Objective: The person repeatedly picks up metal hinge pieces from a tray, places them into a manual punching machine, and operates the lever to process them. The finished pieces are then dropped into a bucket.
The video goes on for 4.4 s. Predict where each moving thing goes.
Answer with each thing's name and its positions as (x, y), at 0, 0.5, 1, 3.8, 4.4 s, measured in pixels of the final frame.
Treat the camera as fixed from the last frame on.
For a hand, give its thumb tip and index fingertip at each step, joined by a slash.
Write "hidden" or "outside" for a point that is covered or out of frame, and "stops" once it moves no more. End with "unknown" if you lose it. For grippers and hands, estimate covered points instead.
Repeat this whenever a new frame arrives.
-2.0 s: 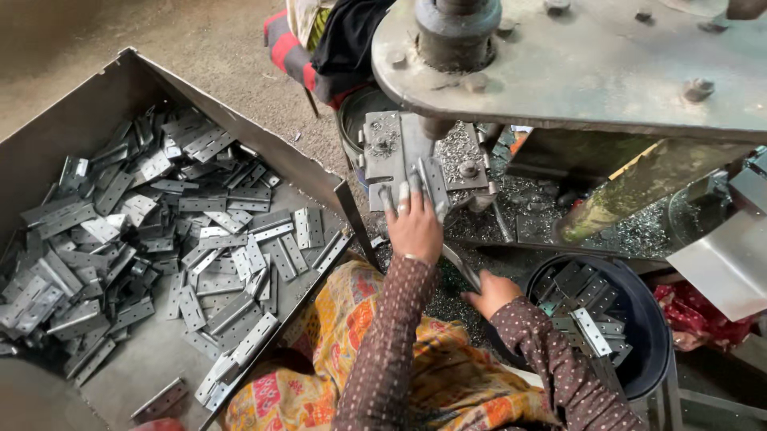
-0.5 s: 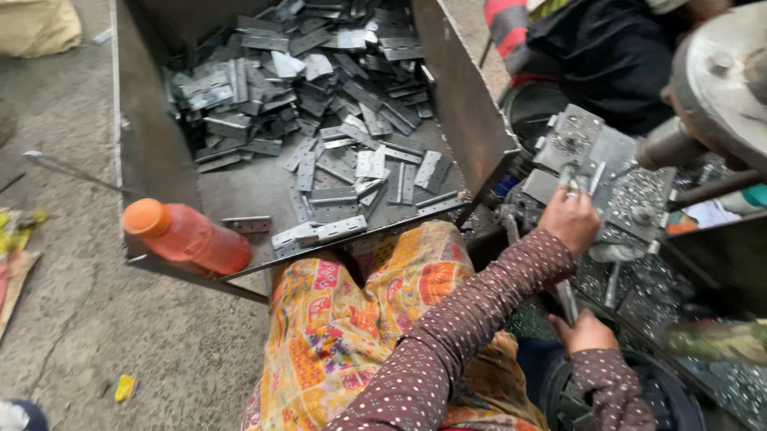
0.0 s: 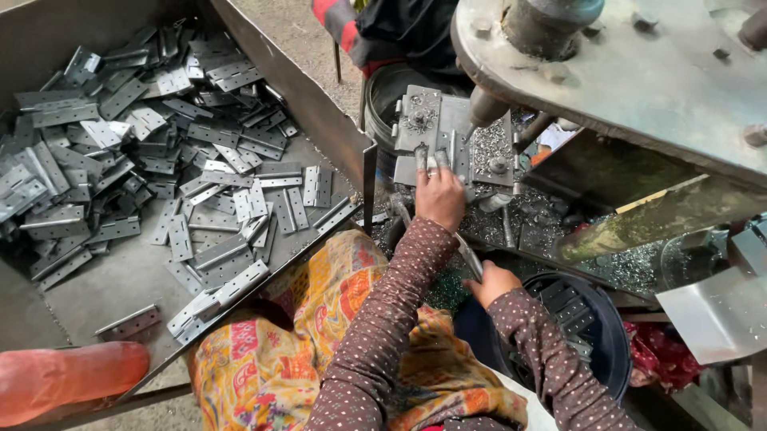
metal machine lever: (470, 259) (470, 258) (466, 254) (489, 228) (481, 239)
steel hinge with holes: (455, 162) (456, 145) (455, 123) (464, 103) (464, 103)
left hand: (456, 177)/(449, 176) (453, 172)/(447, 163) (453, 160)/(448, 155) outside outside
right hand: (461, 287)/(481, 280) (460, 291)/(478, 285) (463, 291)/(481, 285) (466, 255)/(485, 248) (481, 262)/(500, 259)

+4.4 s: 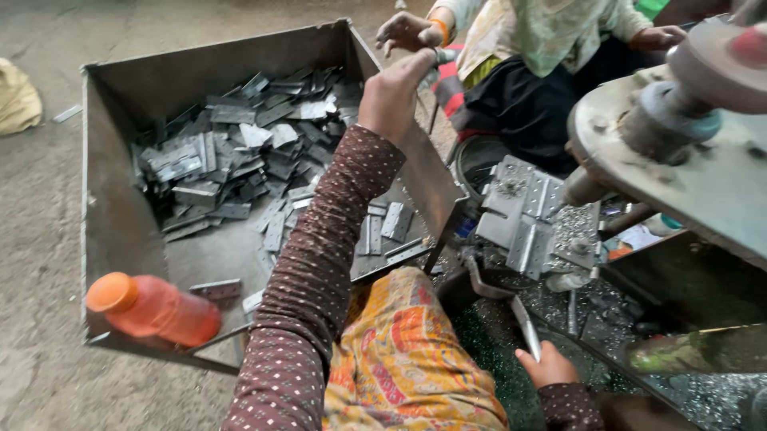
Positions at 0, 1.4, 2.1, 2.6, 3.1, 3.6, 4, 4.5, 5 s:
metal machine lever: (526, 328) (526, 327) (523, 337) (520, 335) (503, 345) (502, 350) (522, 340) stops
steel hinge with holes: (544, 198) (544, 198) (538, 191) (544, 181) hidden hidden hidden hidden hidden
steel hinge with holes: (529, 247) (531, 229) (533, 225) (540, 212) (533, 207) (537, 201) (538, 265) (518, 227) (533, 227)
left hand: (413, 74)/(435, 50) (525, 252)/(522, 237) (530, 245)/(522, 236) (534, 235)/(529, 222) (524, 240)/(517, 234) (526, 228)/(522, 226) (524, 288)/(523, 272) (530, 252)/(531, 242) (529, 252)/(522, 239)
right hand: (521, 351)/(542, 354) (519, 348)/(544, 353) (510, 371)/(533, 369) (505, 367)/(524, 365) (505, 363)/(525, 363) (504, 364)/(523, 362) (511, 359)/(536, 360) (512, 351)/(537, 356) (509, 361)/(531, 365)

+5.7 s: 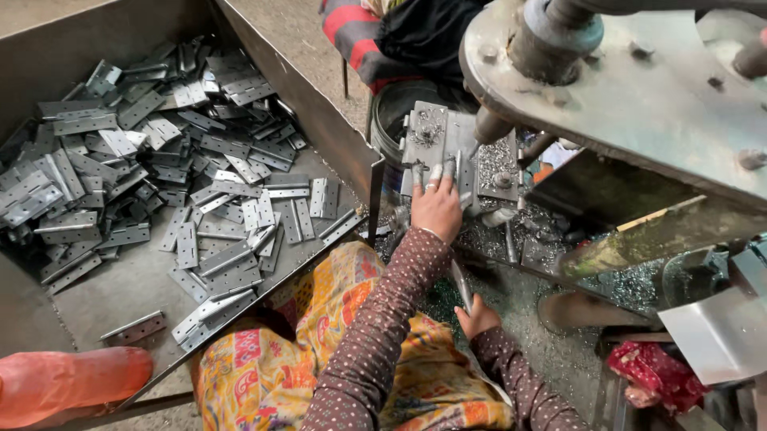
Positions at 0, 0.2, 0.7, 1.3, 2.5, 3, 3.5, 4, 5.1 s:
metal machine lever: (463, 285) (471, 273) (465, 283) (462, 289) (480, 274) (480, 279) (460, 290) (465, 289) (470, 279)
steel hinge with holes: (459, 171) (462, 163) (460, 148) (454, 149) (470, 147) (470, 147) (465, 130) (468, 125) hidden
steel hinge with holes: (224, 259) (224, 259) (224, 259) (224, 259) (400, 165) (451, 207) (462, 177) (466, 168) (462, 174)
left hand: (454, 206)/(451, 196) (457, 192)/(454, 181) (456, 182)/(453, 178) (458, 191)/(453, 191) (375, 178)/(385, 151) (454, 235)/(450, 209) (459, 200)/(453, 185) (462, 197)/(458, 193) (455, 204)/(451, 199)
right hand: (461, 307)/(480, 298) (459, 313)/(479, 308) (461, 309)/(479, 303) (465, 304)/(483, 295) (473, 298)/(494, 292) (470, 300)/(494, 296) (463, 304)/(481, 294) stops

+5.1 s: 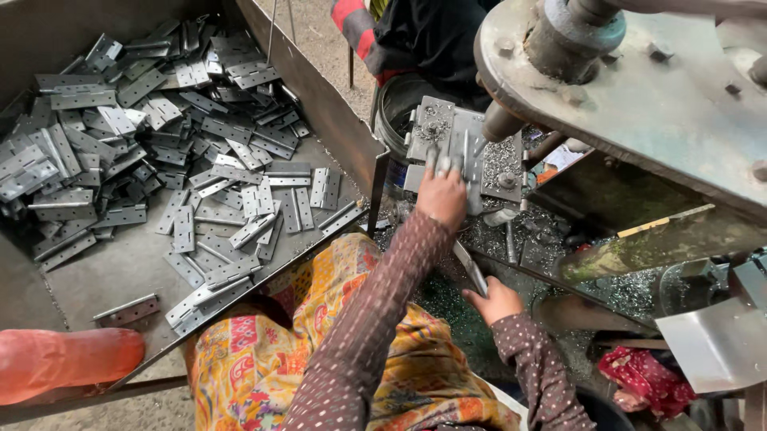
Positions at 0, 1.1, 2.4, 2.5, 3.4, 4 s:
metal machine lever: (472, 269) (482, 270) (467, 279) (475, 276) (487, 259) (489, 255)
steel hinge with holes: (467, 162) (474, 172) (475, 142) (473, 143) (479, 121) (479, 121)
steel hinge with holes: (252, 231) (252, 231) (252, 231) (252, 231) (257, 223) (258, 214)
left hand: (460, 193)/(456, 187) (483, 199)/(465, 180) (466, 179)/(463, 168) (466, 179)/(462, 169) (253, 231)/(253, 214) (256, 224)/(254, 207)
right hand: (464, 298)/(485, 294) (472, 293)/(495, 291) (464, 300)/(483, 291) (463, 306)/(482, 300) (481, 287)/(500, 286) (482, 282)/(502, 282)

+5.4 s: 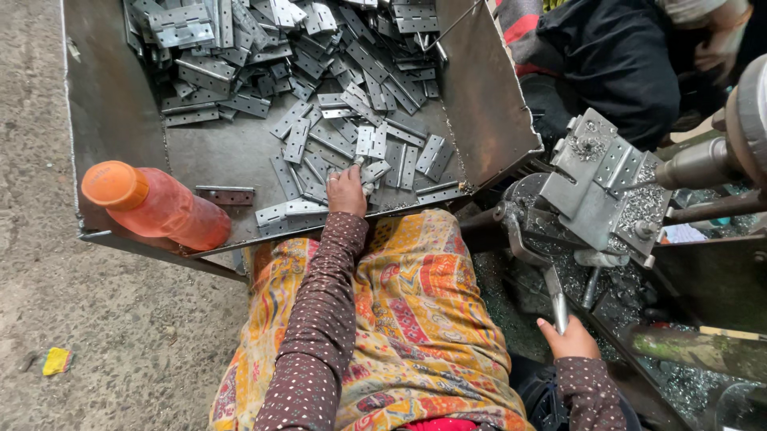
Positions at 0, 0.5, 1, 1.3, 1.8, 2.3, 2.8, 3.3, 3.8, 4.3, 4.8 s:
metal machine lever: (556, 298) (552, 300) (546, 306) (545, 306) (532, 306) (537, 299) (526, 303) (515, 314) (516, 307) (535, 310) (540, 306)
steel hinge with holes: (618, 168) (618, 168) (618, 168) (621, 170) (625, 163) (630, 143) hidden hidden hidden hidden hidden
steel hinge with holes: (373, 172) (399, 174) (601, 222) (608, 213) (611, 203) (619, 180) (619, 182) (616, 178) (619, 178) (602, 230) (590, 210)
left hand: (357, 184)/(358, 168) (401, 192)/(411, 181) (590, 250)/(591, 219) (589, 243)/(584, 226) (599, 226)/(591, 211) (591, 214)/(589, 209) (589, 219)/(582, 215) (592, 205)/(587, 200) (593, 214)/(582, 215) (576, 261)/(575, 249) (602, 235)/(605, 226)
right hand: (541, 319)/(559, 324) (537, 322)/(557, 327) (528, 326)/(551, 330) (524, 327)/(546, 334) (508, 330)/(529, 335) (511, 328)/(528, 334) (507, 324)/(526, 329) (512, 326)/(528, 336) (511, 324)/(529, 326) (523, 324)/(542, 331) (524, 327)/(540, 335)

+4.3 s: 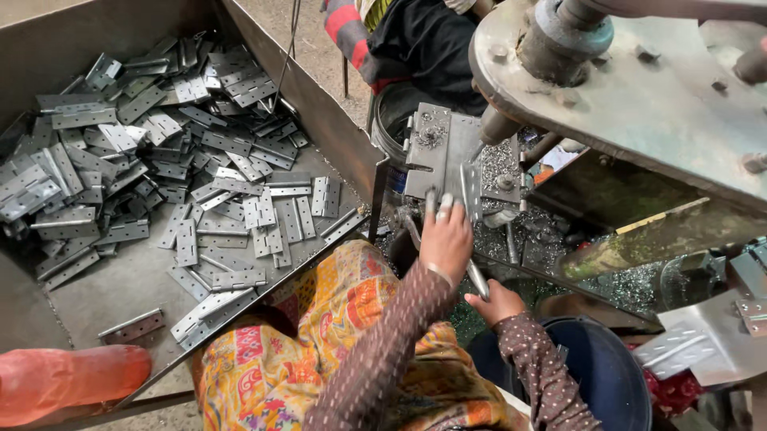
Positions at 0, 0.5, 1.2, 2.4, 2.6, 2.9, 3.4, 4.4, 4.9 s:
metal machine lever: (476, 278) (476, 273) (468, 285) (471, 273) (461, 288) (476, 262) (484, 260) (480, 261) (481, 267)
steel hinge with holes: (467, 192) (451, 179) (467, 169) (466, 141) (462, 144) (471, 131) stops
steel hinge with holes: (259, 211) (259, 211) (259, 211) (259, 211) (259, 211) (259, 211) (263, 191) (269, 210) (335, 186)
left hand: (465, 227)/(461, 216) (474, 195)/(473, 185) (463, 194)/(458, 185) (460, 181)/(457, 179) (461, 189)/(459, 191) (367, 215)/(360, 196) (287, 200)/(276, 193) (290, 220)/(271, 217) (324, 195)/(323, 188)
right hand: (470, 296)/(492, 293) (470, 299)/(489, 298) (465, 303)/(483, 293) (460, 309)/(480, 306) (466, 303)/(483, 295) (471, 288)/(489, 289) (479, 286)/(500, 287) stops

